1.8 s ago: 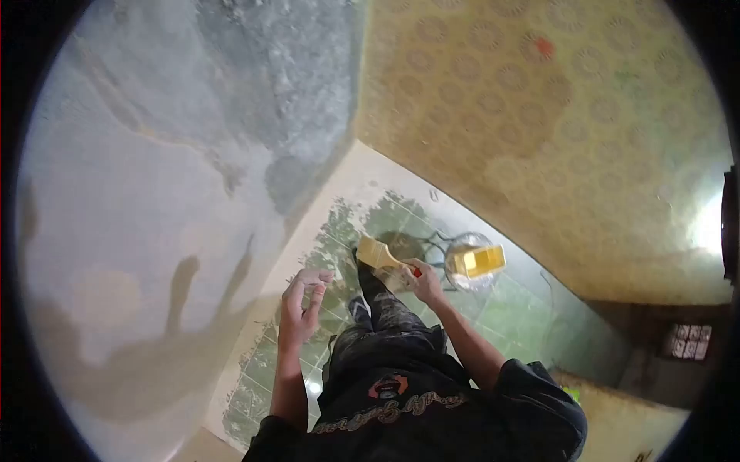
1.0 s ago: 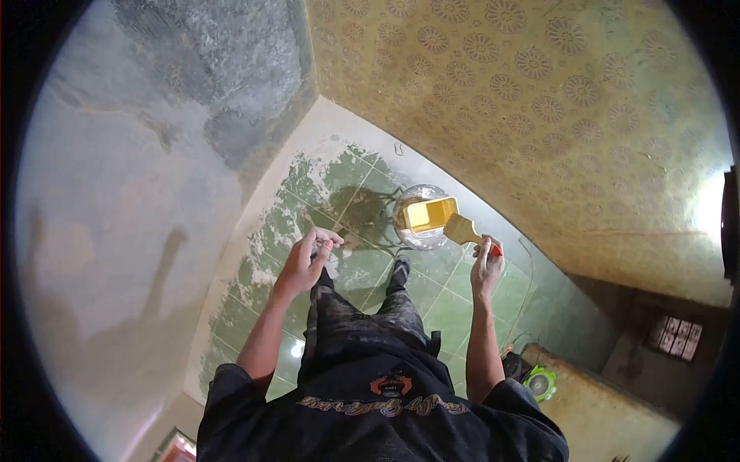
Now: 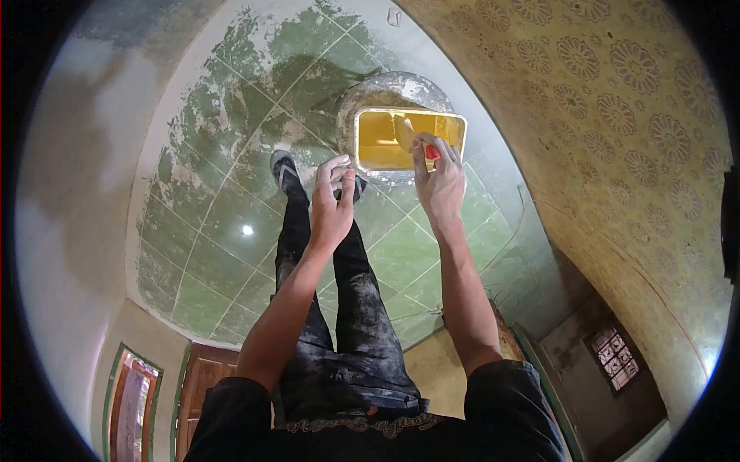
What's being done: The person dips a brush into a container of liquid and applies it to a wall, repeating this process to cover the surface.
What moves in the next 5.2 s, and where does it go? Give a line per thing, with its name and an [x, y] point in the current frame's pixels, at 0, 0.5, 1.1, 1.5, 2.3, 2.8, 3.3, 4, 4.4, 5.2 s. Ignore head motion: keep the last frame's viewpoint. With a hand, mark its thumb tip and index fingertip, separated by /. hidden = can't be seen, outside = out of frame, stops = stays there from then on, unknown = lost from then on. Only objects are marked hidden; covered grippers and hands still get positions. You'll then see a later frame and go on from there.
wooden paintbrush with red handle tip: [414, 139] [417, 134] [453, 174] [446, 146] hidden hidden hidden hidden hidden hidden
left hand: [351, 173]/[344, 159] [353, 166]/[349, 157] [355, 160]/[347, 157] [284, 159]/[281, 148] unknown
right hand: [417, 145]/[423, 140] [421, 138]/[425, 132] [476, 201]/[475, 189] [475, 196]/[466, 167] unknown

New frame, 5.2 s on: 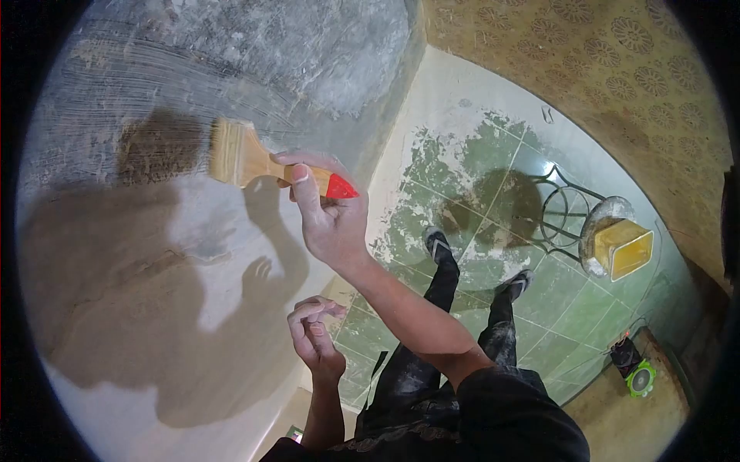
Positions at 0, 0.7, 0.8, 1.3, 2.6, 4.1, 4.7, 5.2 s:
wooden paintbrush with red handle tip: [268, 164] [250, 151] [272, 155] [243, 145] [279, 126] [251, 109] [338, 81] [353, 131]
left hand: [315, 324]/[319, 305] [310, 329]/[316, 310] [307, 333]/[312, 311] [301, 346]/[306, 321] [282, 340]/[287, 314] [346, 346]/[346, 315] [355, 330]/[350, 304] [344, 324]/[342, 297]
right hand: [301, 166]/[289, 156] [301, 171]/[284, 160] [310, 171]/[295, 162] [281, 150]/[266, 140] [316, 148]/[302, 135] [290, 126]/[270, 122] [373, 83]/[357, 83] [365, 127]/[363, 129]

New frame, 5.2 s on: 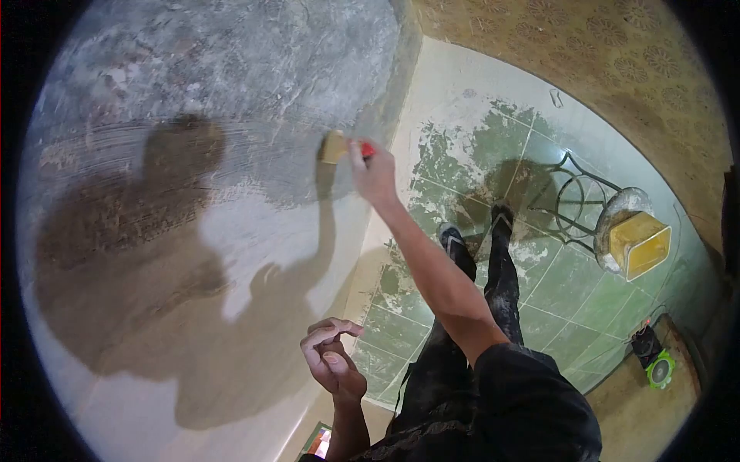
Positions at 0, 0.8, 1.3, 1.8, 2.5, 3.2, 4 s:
wooden paintbrush with red handle tip: [342, 148] [265, 146] [332, 176] [228, 192] [315, 211] [335, 209] [331, 209]
left hand: [331, 358]/[332, 329] [317, 417]/[319, 384] [298, 440]/[298, 409] [314, 419]/[317, 391] [319, 408]/[320, 381] [322, 393]/[325, 369] [328, 385]/[331, 361]
right hand: [354, 142]/[353, 143] [288, 140]/[280, 135] [349, 171]/[341, 168] [272, 202]/[257, 189] [337, 220]/[329, 215] [352, 211]/[345, 208] [349, 212]/[343, 208]

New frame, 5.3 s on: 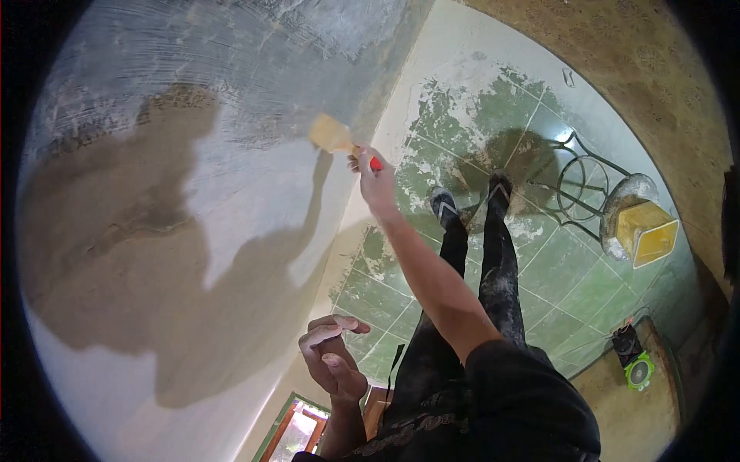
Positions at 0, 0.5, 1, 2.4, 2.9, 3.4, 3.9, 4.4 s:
wooden paintbrush with red handle tip: [342, 141] [348, 147] [353, 148] [368, 135] [350, 152] [233, 150] hidden hidden
left hand: [328, 361]/[335, 328] [305, 340]/[314, 313] [306, 327]/[318, 299] [350, 315]/[359, 292] [330, 366]/[336, 328] [316, 446]/[322, 404] outside unknown
right hand: [361, 150]/[354, 144] [367, 158]/[359, 151] [368, 152]/[362, 149] [379, 142]/[374, 139] [364, 157]/[358, 151] [283, 168]/[271, 158] unknown

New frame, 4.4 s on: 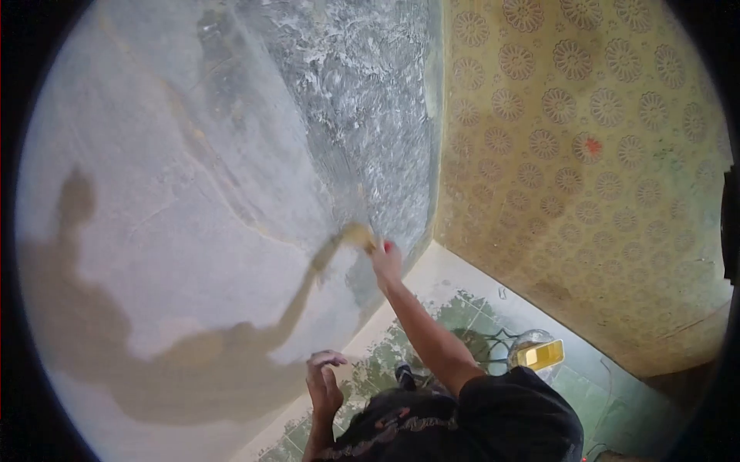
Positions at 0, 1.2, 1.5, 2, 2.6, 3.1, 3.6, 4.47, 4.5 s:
wooden paintbrush with red handle tip: [364, 239] [349, 216] [343, 182] [342, 158] [346, 189] [369, 238] [344, 171] [382, 220] [380, 217]
left hand: [328, 367]/[334, 357] [348, 346]/[351, 331] [354, 341]/[355, 327] [347, 334]/[349, 320] [329, 332]/[335, 318] [331, 326]/[336, 312] [332, 331]/[337, 316] [356, 313]/[356, 305] [356, 313]/[356, 304]
right hand: [373, 237]/[370, 245] [364, 231]/[356, 215] [362, 206]/[357, 187] [355, 183]/[349, 168] [361, 183]/[356, 187] [380, 233]/[374, 240] [368, 182]/[359, 186] [389, 213]/[385, 219] [390, 213]/[386, 219]

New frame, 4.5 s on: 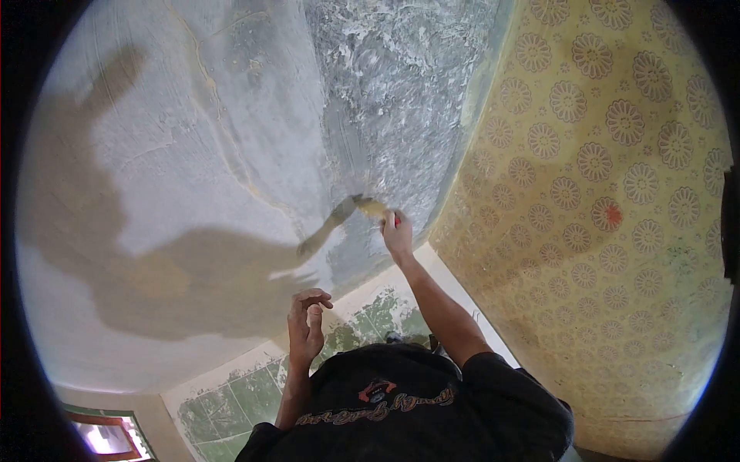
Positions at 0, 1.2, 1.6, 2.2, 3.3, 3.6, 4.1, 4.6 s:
wooden paintbrush with red handle tip: [377, 210] [364, 209] [363, 147] [390, 119] [348, 222] [339, 188] [373, 333] [458, 395]
left hand: [317, 303]/[320, 294] [297, 306]/[304, 296] [304, 305]/[311, 294] [303, 304]/[311, 293] [277, 317]/[288, 307] [271, 326]/[281, 315] [298, 350]/[305, 342] [385, 373]/[381, 374]
right hand: [388, 210]/[382, 214] [376, 211]/[370, 219] [385, 172]/[374, 180] [411, 145]/[399, 149] [358, 223]/[353, 232] [357, 208]/[347, 213] [386, 339]/[382, 335] [476, 409]/[466, 404]

